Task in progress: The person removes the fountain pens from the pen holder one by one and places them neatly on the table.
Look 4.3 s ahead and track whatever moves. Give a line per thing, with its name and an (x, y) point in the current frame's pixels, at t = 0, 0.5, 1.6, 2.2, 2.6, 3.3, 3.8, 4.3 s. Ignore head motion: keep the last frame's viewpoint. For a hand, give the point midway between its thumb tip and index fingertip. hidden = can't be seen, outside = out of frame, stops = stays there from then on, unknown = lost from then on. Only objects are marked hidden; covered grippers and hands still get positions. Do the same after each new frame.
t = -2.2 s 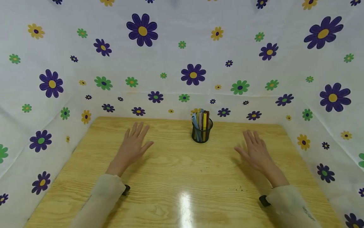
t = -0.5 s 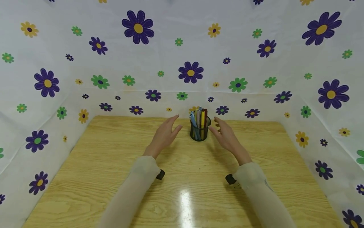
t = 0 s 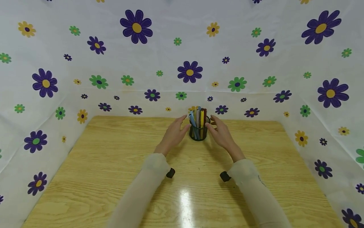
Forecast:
black mesh pen holder: (199, 130) (198, 130) (196, 134) (193, 138) (191, 140) (187, 146) (184, 150) (180, 154)
dark red fountain pen: (205, 121) (205, 120) (202, 123) (199, 127) (198, 129) (194, 134) (190, 140) (187, 143)
left hand: (189, 119) (193, 120) (191, 121) (188, 125) (186, 127) (182, 132) (178, 137) (175, 141)
right hand: (208, 119) (207, 119) (202, 123) (200, 127) (198, 129) (194, 135) (190, 140) (187, 144)

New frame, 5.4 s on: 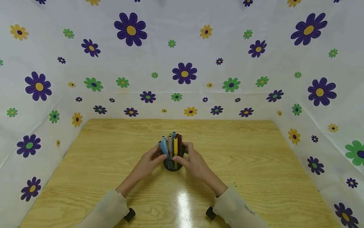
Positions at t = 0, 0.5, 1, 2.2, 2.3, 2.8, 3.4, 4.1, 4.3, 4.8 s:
dark red fountain pen: (180, 148) (180, 148) (179, 148) (179, 148) (179, 147) (183, 141) (190, 136) (201, 131) (206, 132) (211, 137)
right hand: (179, 148) (178, 149) (181, 143) (180, 140) (180, 140) (186, 134) (195, 128) (207, 124) (212, 125) (216, 128)

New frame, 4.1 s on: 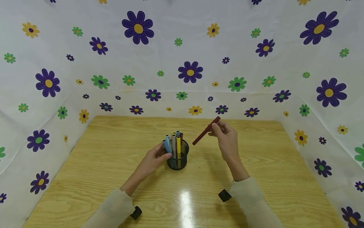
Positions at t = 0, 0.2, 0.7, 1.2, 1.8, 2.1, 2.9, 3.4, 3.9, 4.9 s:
dark red fountain pen: (206, 130) (211, 132) (216, 136) (213, 142) (206, 150) (202, 154) (197, 160) (196, 162) (193, 164) (193, 164)
right hand: (212, 123) (217, 124) (221, 127) (218, 133) (209, 139) (205, 143) (199, 147) (197, 150) (195, 154) (195, 155)

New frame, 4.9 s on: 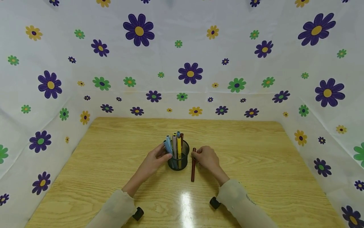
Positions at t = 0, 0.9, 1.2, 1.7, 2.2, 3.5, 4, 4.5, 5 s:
dark red fountain pen: (182, 142) (182, 142) (182, 142) (182, 142) (182, 142) (182, 141) (187, 141) (193, 137) (202, 135)
right hand: (196, 155) (197, 150) (197, 147) (192, 140) (187, 137) (181, 138) (191, 132) (200, 129) (210, 127)

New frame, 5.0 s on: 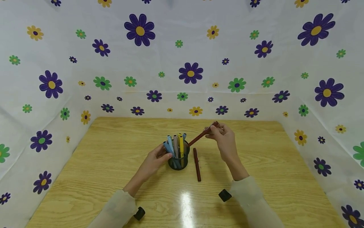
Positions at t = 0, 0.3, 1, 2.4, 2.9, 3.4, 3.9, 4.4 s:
dark red fountain pen: (202, 134) (210, 136) (225, 143) (220, 150) (218, 152) (213, 156) (208, 159) (206, 163)
right hand: (211, 126) (218, 127) (232, 133) (225, 139) (222, 140) (217, 143) (212, 145) (207, 148)

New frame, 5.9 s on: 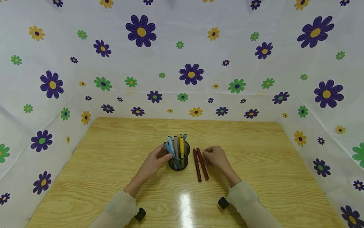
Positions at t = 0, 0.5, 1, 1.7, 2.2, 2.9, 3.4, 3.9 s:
light blue fountain pen: (185, 139) (185, 139) (185, 139) (184, 139) (183, 138) (186, 138) (192, 136) (198, 134)
right hand: (204, 152) (200, 146) (193, 140) (185, 136) (183, 136) (189, 132) (199, 128) (207, 127)

